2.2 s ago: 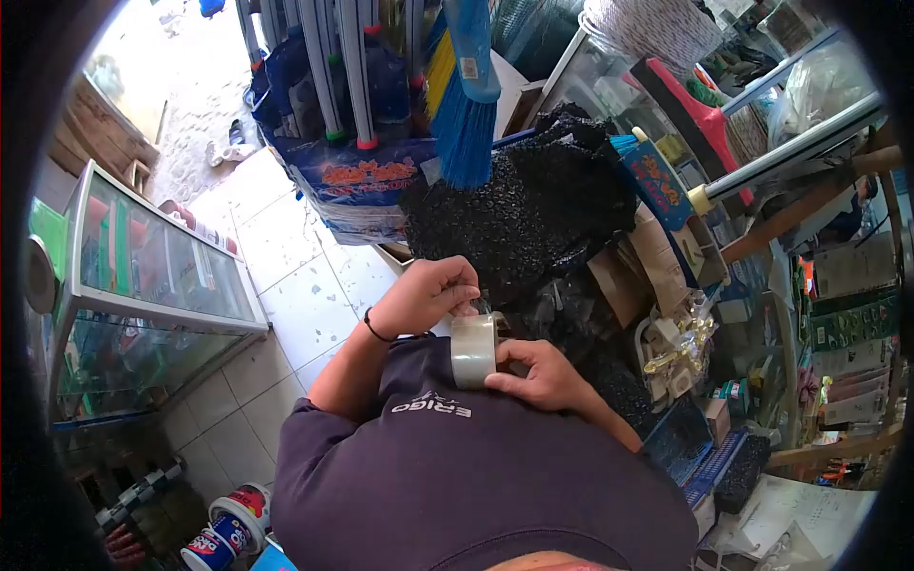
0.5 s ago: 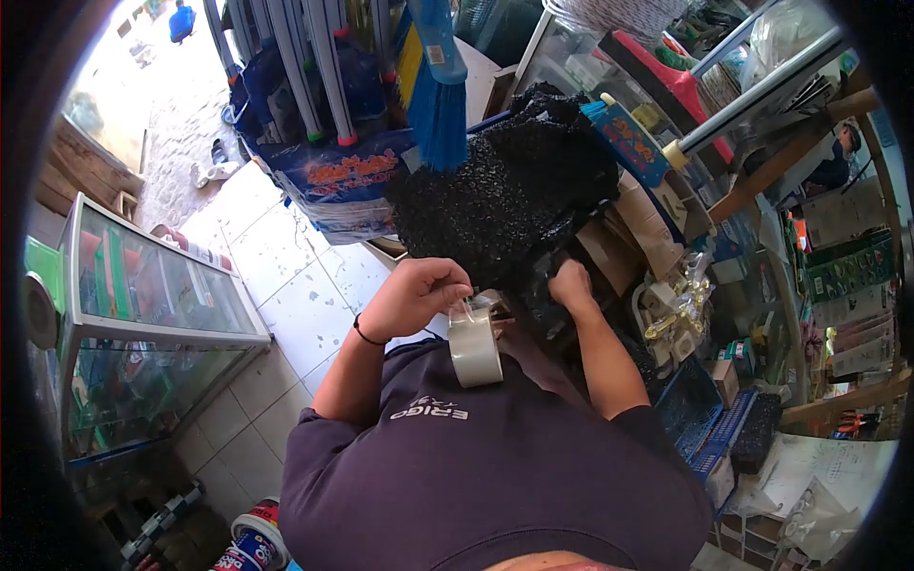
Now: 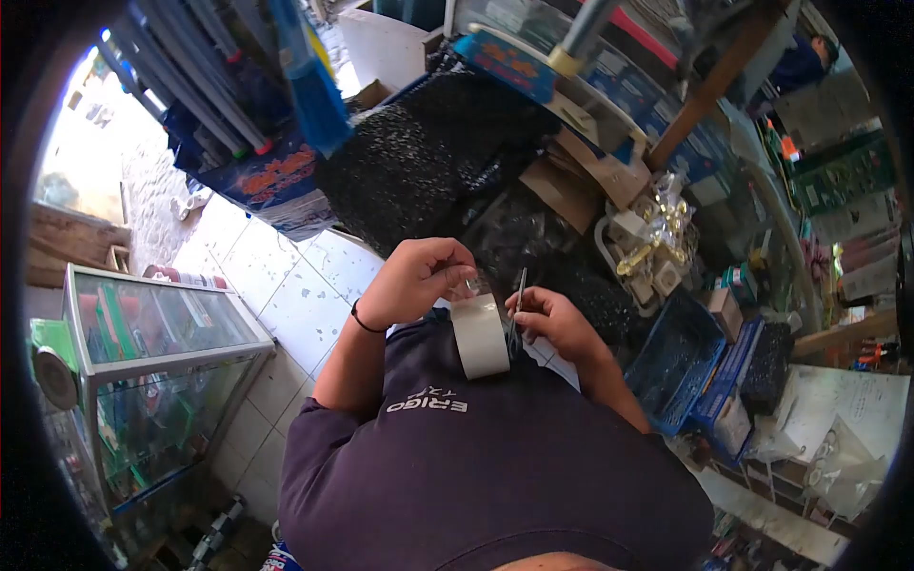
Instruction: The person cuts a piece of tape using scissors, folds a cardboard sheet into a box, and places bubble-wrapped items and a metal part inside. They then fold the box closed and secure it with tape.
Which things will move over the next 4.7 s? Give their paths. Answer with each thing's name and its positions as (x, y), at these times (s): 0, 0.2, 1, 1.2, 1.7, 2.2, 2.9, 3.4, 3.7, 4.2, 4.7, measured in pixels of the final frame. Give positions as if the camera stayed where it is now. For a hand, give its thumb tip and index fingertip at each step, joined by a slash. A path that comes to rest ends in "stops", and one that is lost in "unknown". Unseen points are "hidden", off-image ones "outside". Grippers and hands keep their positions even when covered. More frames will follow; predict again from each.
roll of clear packing tape: (480, 337) (525, 351) (574, 359) (578, 359) (576, 368) (576, 371) (572, 376) (568, 386) (569, 390) stops
black-handled scissors: (517, 311) (536, 321) (564, 335) (588, 315) (632, 340) (628, 341) (619, 349) (619, 357) stops
left hand: (469, 270)/(471, 271) (526, 288)/(524, 290) (588, 307)/(582, 305) (592, 307)/(589, 305) (595, 313)/(590, 312) (599, 316)/(592, 316) (601, 320)/(595, 320) (597, 330)/(589, 330) (599, 334)/(593, 333) (599, 340)/(592, 337) (601, 340)/(594, 341)
right hand: (517, 314)/(509, 304) (537, 341)/(526, 324) (555, 364)/(550, 323) (589, 349)/(581, 310) (643, 383)/(618, 333) (640, 387)/(614, 335) (646, 387)/(623, 349) (638, 394)/(616, 352) (637, 394)/(616, 355) (639, 389)/(618, 362) (641, 389)/(619, 364)

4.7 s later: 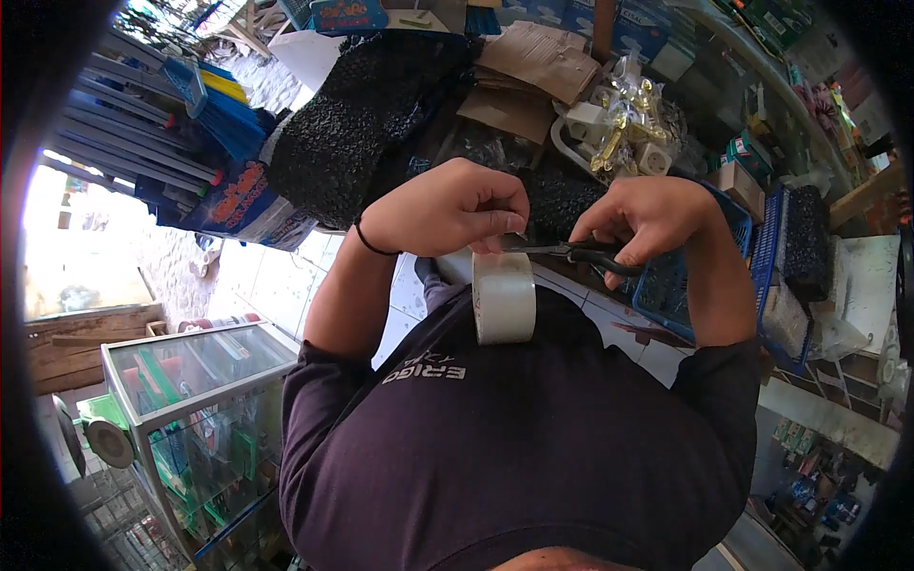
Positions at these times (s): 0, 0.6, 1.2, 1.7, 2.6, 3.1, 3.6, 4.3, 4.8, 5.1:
roll of clear packing tape: (504, 298) (506, 298) (500, 304) (498, 306) (469, 296) (416, 283) (387, 264) (447, 253) (456, 244) (461, 176)
black-handled scissors: (574, 253) (577, 252) (545, 249) (545, 250) (536, 177) (472, 159) (459, 173) (448, 167) stops
small piece of clear tape: hidden hidden hidden hidden (457, 221) (392, 233) (361, 230) (412, 225) (417, 216) (344, 209)
left hand: (519, 221)/(516, 227) (519, 221)/(522, 223) (514, 230)/(514, 226) (515, 235)/(519, 234) (447, 199)/(478, 215) (369, 222)/(416, 214) (339, 224)/(381, 205) (402, 215)/(447, 189) (409, 192)/(442, 167) (330, 195)/(301, 174)
right hand: (615, 278)/(579, 253) (623, 288)/(581, 248) (594, 269)/(545, 244) (592, 266)/(544, 246) (545, 208)/(531, 194) (477, 179)/(468, 166) (459, 182)/(462, 178) (475, 281)/(465, 279) (475, 250)/(463, 259) (459, 200)/(462, 196)

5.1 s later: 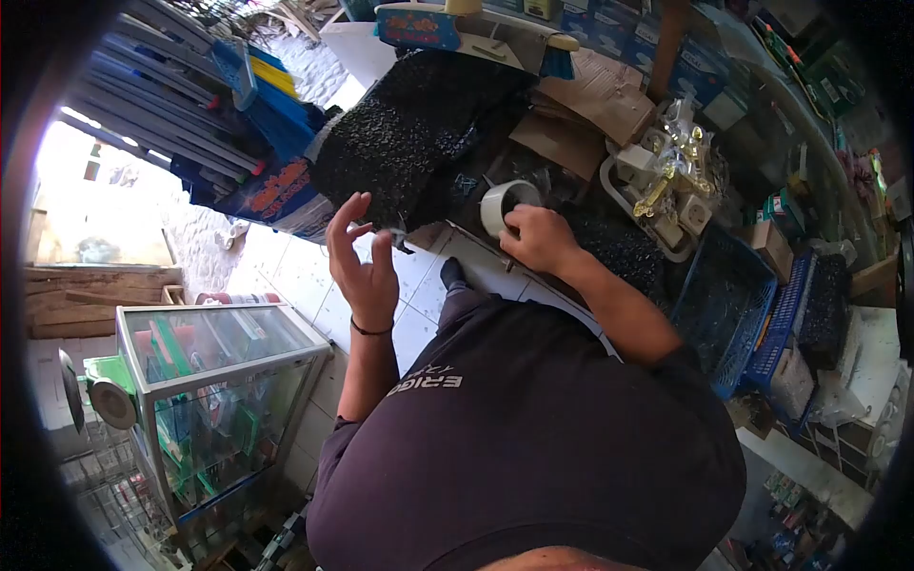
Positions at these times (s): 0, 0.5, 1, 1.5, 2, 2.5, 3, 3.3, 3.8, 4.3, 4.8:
small piece of clear tape: (397, 238) (532, 302) (621, 343) (673, 271) (671, 287) (657, 262) (632, 241) (630, 240) (614, 239) (610, 236) (607, 235)
left hand: (386, 226)/(354, 194) (538, 325)/(480, 247) (608, 348)/(629, 270) (587, 236)/(590, 216) (597, 237)/(599, 219) stops
right hand: (505, 233)/(508, 228) (560, 268)/(538, 293) (620, 322)/(600, 341) (688, 264)/(681, 259) (674, 289)/(675, 285) (653, 264)/(662, 258) (635, 239)/(637, 241) (636, 242)/(635, 241) (621, 239)/(622, 234) (617, 237)/(618, 229) (612, 240)/(616, 231)

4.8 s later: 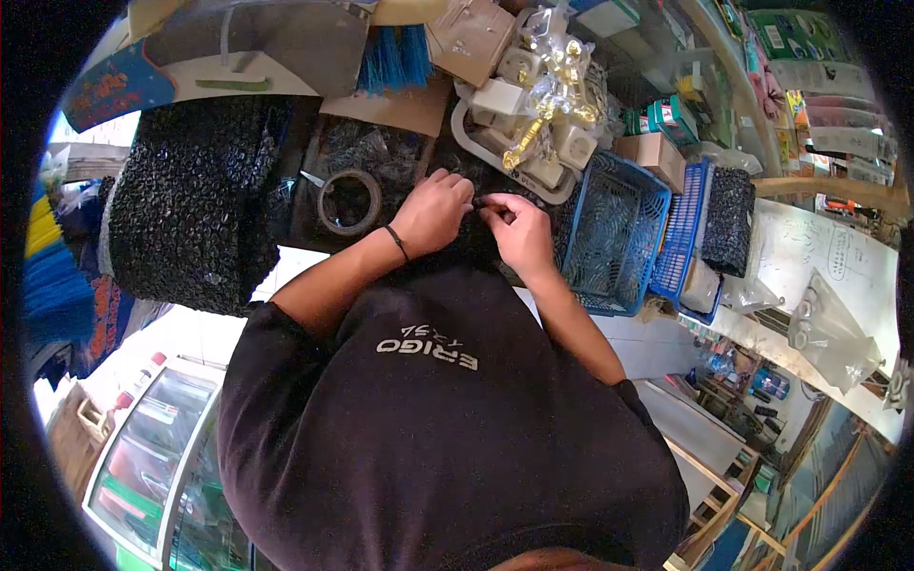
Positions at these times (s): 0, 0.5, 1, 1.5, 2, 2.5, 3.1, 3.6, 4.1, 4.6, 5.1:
box wrapped in black bubble wrap: (478, 221) (476, 220) (475, 221) (477, 217) (478, 218) (480, 219) (494, 227) (504, 231) (520, 255) (694, 313) (738, 332)
left hand: (466, 207)/(463, 200) (463, 203)/(462, 197) (464, 203)/(463, 196) (460, 204)/(465, 193) (457, 209)/(475, 192) (458, 210)/(474, 198) (464, 260)/(478, 194) (458, 259)/(473, 192) (473, 286)/(483, 212) (659, 343)/(695, 272) (709, 347)/(756, 307)
right hand: (485, 212)/(487, 198) (484, 210)/(487, 194) (482, 214)/(492, 192) (491, 198)/(505, 174) (496, 193)/(508, 172) (498, 198)/(507, 176) (546, 218)/(550, 211) (542, 308)/(551, 296) (574, 291)/(602, 262) (681, 338)/(695, 317) (718, 339)/(726, 333)

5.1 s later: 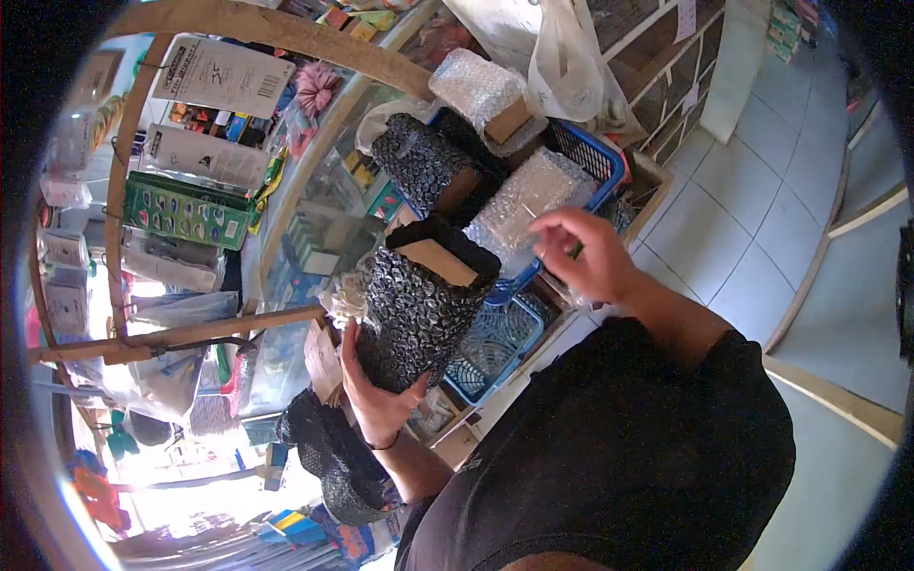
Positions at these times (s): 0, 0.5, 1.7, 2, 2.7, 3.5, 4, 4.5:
box wrapped in black bubble wrap: (421, 304) (414, 315) (449, 338) (441, 329) (503, 220) (514, 172) (515, 181) (509, 193)
left hand: (429, 370)/(345, 322) (426, 378)/(340, 344) (458, 402)/(383, 372) (449, 394)/(369, 364) (495, 303)/(444, 250) (524, 246)/(521, 218) (504, 253)/(477, 229) (440, 366)/(450, 364)
right hand: (543, 250)/(535, 227) (566, 194)/(525, 161) (574, 199)/(554, 183) (565, 207)/(560, 186) (584, 162)/(568, 165) (586, 144)/(575, 137) (586, 154)/(575, 145) (622, 152)/(617, 149)

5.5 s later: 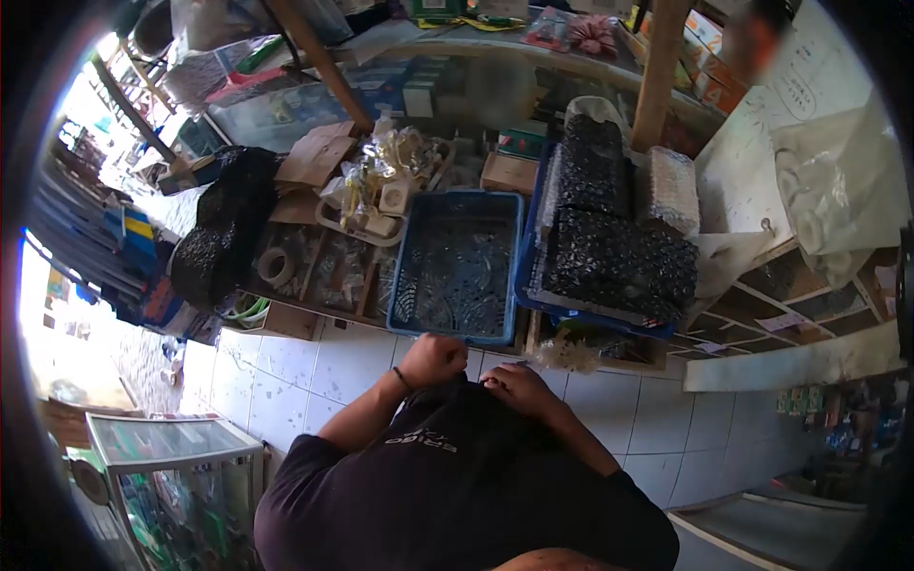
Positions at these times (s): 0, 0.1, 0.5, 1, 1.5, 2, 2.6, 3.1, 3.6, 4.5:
left hand: (460, 358)/(461, 358) (464, 350)/(465, 350) (424, 314)/(425, 313) (411, 322)/(413, 320) (347, 365)/(351, 367) (322, 438)/(324, 440) (305, 378)/(308, 382) (284, 301)/(277, 299) (282, 303)/(275, 300) (283, 301)/(288, 310)
right hand: (489, 388)/(487, 380) (482, 386)/(481, 378) (473, 389)/(473, 381) (466, 381)/(467, 376) (491, 441)/(490, 444) (448, 427)/(455, 428) (356, 373)/(363, 371) (284, 303)/(288, 301) (286, 207)/(287, 190) (299, 169)/(310, 161)

